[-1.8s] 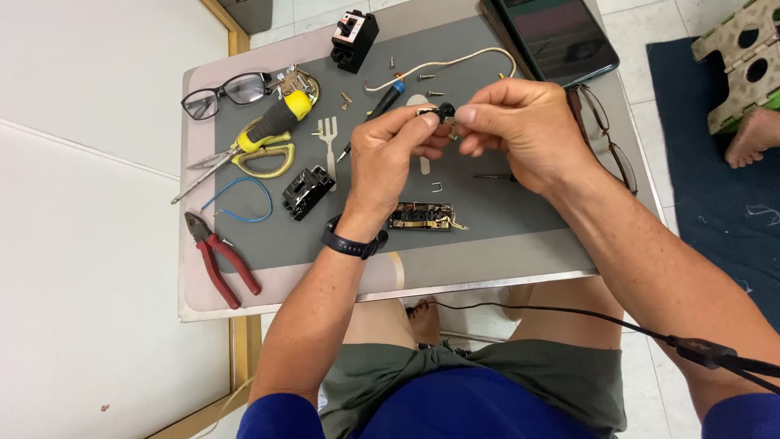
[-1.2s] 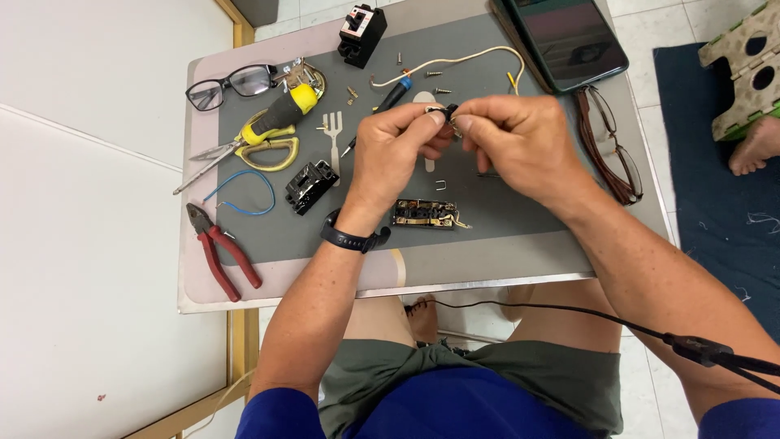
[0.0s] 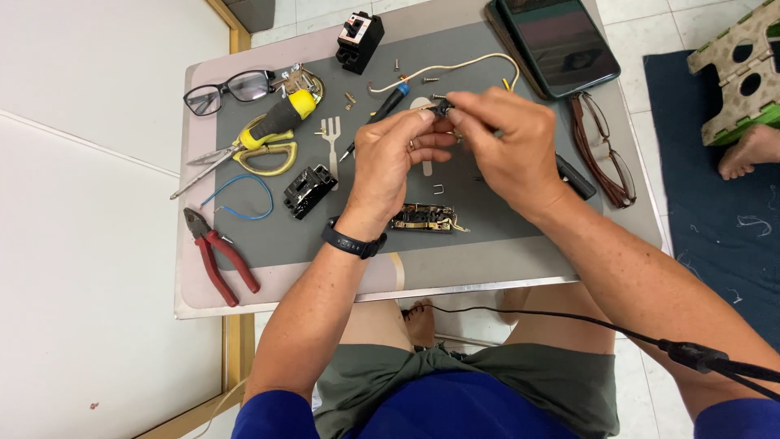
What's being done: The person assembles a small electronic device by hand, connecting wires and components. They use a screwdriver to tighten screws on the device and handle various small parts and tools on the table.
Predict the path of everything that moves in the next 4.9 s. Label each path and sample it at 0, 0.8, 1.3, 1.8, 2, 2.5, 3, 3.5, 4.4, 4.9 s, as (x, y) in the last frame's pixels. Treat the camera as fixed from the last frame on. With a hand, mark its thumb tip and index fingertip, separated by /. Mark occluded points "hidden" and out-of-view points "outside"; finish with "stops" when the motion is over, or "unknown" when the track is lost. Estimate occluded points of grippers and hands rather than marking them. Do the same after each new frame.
left hand: (429, 115)/(440, 110) (444, 112)/(448, 100) (436, 112)/(448, 101) (432, 110)/(440, 119) (428, 112)/(437, 131) (425, 118)/(429, 126) (421, 120)/(430, 130) (436, 115)/(437, 107) (435, 116)/(435, 99) (432, 114)/(434, 99)
right hand: (454, 112)/(451, 101) (458, 106)/(460, 95) (454, 100)/(456, 94) (449, 110)/(445, 100) (445, 113)/(442, 101) (451, 111)/(439, 106) (437, 131)/(433, 119) (442, 121)/(434, 113) (448, 121)/(441, 112) (451, 121)/(442, 111)

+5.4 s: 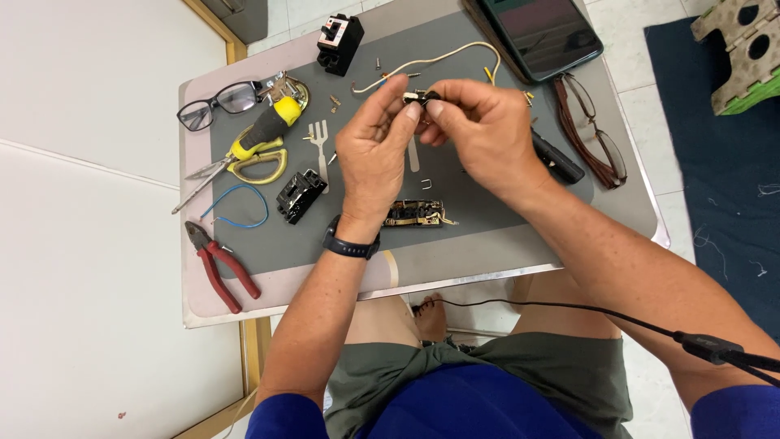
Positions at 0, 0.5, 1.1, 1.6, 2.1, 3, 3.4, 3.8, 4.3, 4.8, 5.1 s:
small black switch lever: (425, 98) (420, 99) (429, 90) (423, 104) (421, 110) (425, 105) (429, 108) (432, 103) (431, 105) (419, 113) (423, 106)
left hand: (413, 111)/(400, 80) (407, 111)/(391, 79) (416, 108)/(421, 86) (419, 107)/(419, 94) (417, 110)/(425, 107) (416, 114)/(419, 90) (421, 108)/(419, 85) (411, 101)/(415, 75) (422, 108)/(430, 109) (409, 121)/(421, 121) (412, 115)/(424, 114)
right hand: (432, 105)/(422, 109) (430, 106)/(421, 107) (439, 97)/(433, 98) (432, 110)/(426, 101) (425, 113)/(424, 125) (432, 113)/(431, 122) (438, 110)/(435, 108) (440, 105)/(440, 106) (438, 108)/(440, 112) (430, 119)/(432, 122) (438, 117)/(432, 116)

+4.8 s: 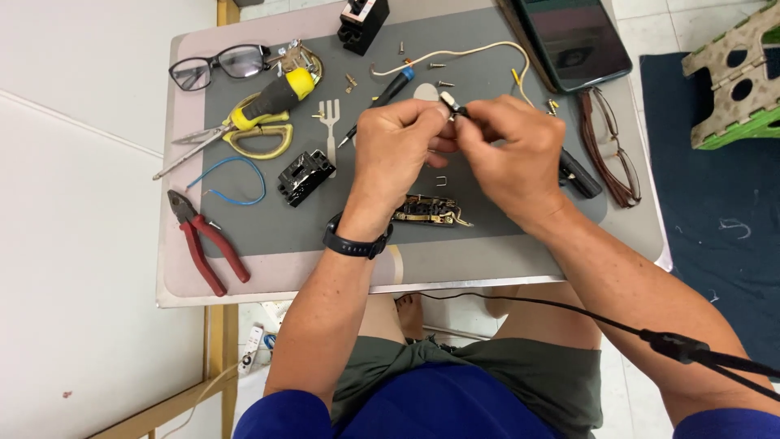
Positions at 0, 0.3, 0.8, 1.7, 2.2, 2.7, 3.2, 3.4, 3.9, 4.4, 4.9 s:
small black switch lever: (453, 106) (458, 99) (467, 93) (459, 102) (436, 92) (409, 82) (414, 86) (421, 94) (435, 95) stops
brass switch mechanism plate: hidden hidden hidden hidden (459, 125) (456, 123) (453, 129) (456, 115) (445, 115) stops
left hand: (443, 113)/(454, 115) (449, 107)/(459, 107) (465, 102)/(473, 112) (455, 105)/(464, 118) (426, 84)/(434, 101) (399, 76)/(408, 90) (405, 80)/(413, 97) (413, 86)/(422, 102) (425, 89)/(433, 101) (426, 89)/(435, 97) (428, 95)/(436, 112)
right hand: (463, 114)/(466, 117) (470, 113)/(465, 111) (472, 106)/(475, 117) (463, 115)/(461, 121) (502, 88)/(499, 88) (456, 133)/(482, 139) (461, 140)/(455, 131) (458, 131)/(458, 90) (446, 128)/(447, 98) (440, 121)/(447, 100) (454, 122)/(447, 104)

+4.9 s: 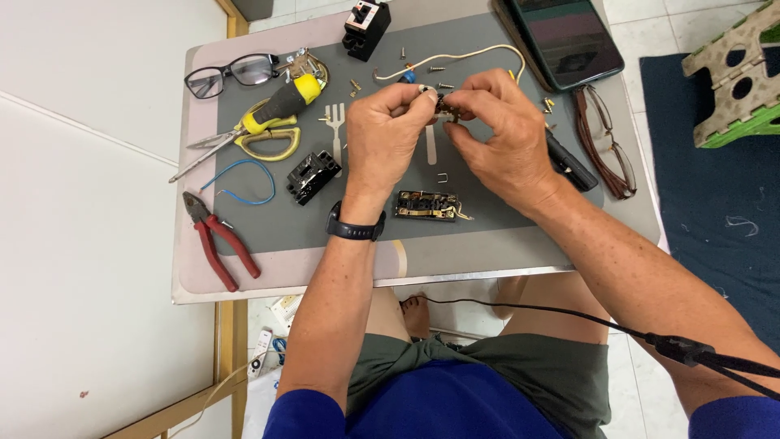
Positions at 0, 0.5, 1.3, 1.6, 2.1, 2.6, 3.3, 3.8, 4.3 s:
small black switch lever: (434, 96) (436, 97) (453, 99) (455, 105) (458, 103) (467, 106) (481, 101) (478, 101) (475, 105)
brass switch mechanism plate: (447, 111) (439, 110) (455, 119) (458, 125) (466, 129) (473, 128) (490, 124) stops
left hand: (429, 93)/(437, 110) (427, 96)/(429, 90) (447, 99)/(449, 90) (448, 102)/(454, 96) (444, 89)/(449, 80) (456, 116)/(479, 85) (453, 92)/(460, 110) (484, 128)/(476, 89) (463, 109)/(469, 102)
right hand: (455, 119)/(447, 101) (438, 126)/(448, 94) (459, 108)/(468, 74) (464, 116)/(458, 100) (470, 114)/(460, 110) (477, 113)/(471, 103) (481, 104)/(478, 100) (488, 98)/(477, 91) (483, 99)/(476, 94)

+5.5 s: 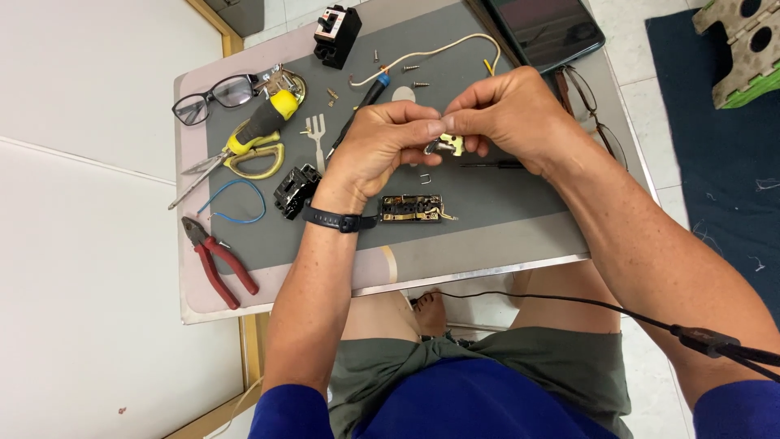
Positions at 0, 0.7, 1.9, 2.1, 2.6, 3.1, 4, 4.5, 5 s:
small black switch lever: (435, 145) (432, 144) (428, 105) (429, 101) (422, 96) (419, 96) (423, 96) (412, 93) (397, 92)
brass switch mechanism plate: (451, 144) (447, 128) (430, 81) (432, 77) (418, 73) (414, 73) (421, 75) (405, 70) (387, 70)
small black screwdriver: (508, 165) (508, 165) (508, 165) (508, 165) (508, 165) (508, 165) (508, 165) (508, 165) (487, 152)
left hand: (441, 125)/(439, 120) (437, 127)/(440, 115) (416, 89)/(422, 87) (416, 88)/(418, 82) (408, 85)/(409, 80) (406, 85)/(402, 79) (410, 89)/(416, 84) (396, 81)/(404, 80) (377, 83)/(389, 86)
right hand: (438, 123)/(447, 127) (442, 110)/(443, 114) (434, 117)/(441, 106) (429, 113)/(435, 100) (425, 101)/(423, 95) (416, 102)/(426, 91) (445, 89)/(445, 113) (516, 127)/(520, 115) (513, 147)/(522, 156)

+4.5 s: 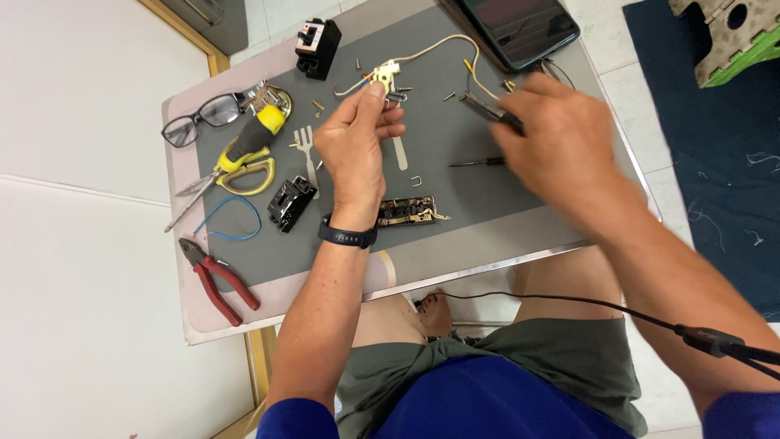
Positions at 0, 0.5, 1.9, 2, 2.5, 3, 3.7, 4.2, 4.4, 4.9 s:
brass switch mechanism plate: (385, 77) (367, 78) (380, 76) stops
small black screwdriver: (494, 161) (468, 150) (366, 136) (370, 134) (370, 135) (376, 134) (376, 147) (373, 149) (376, 148) (363, 154)
left hand: (376, 88)/(385, 87) (358, 92)/(370, 94) (372, 91)/(372, 85) (373, 90)/(374, 87) (375, 93)/(375, 89) stops
right hand: (499, 123)/(502, 110) (499, 143)/(508, 151) (401, 155)/(386, 142) (400, 152)/(385, 138) (403, 155)/(382, 140) (400, 151)/(385, 137) (394, 148)/(385, 139) (394, 149)/(386, 140) (391, 146)/(384, 137) (391, 156)/(385, 137)

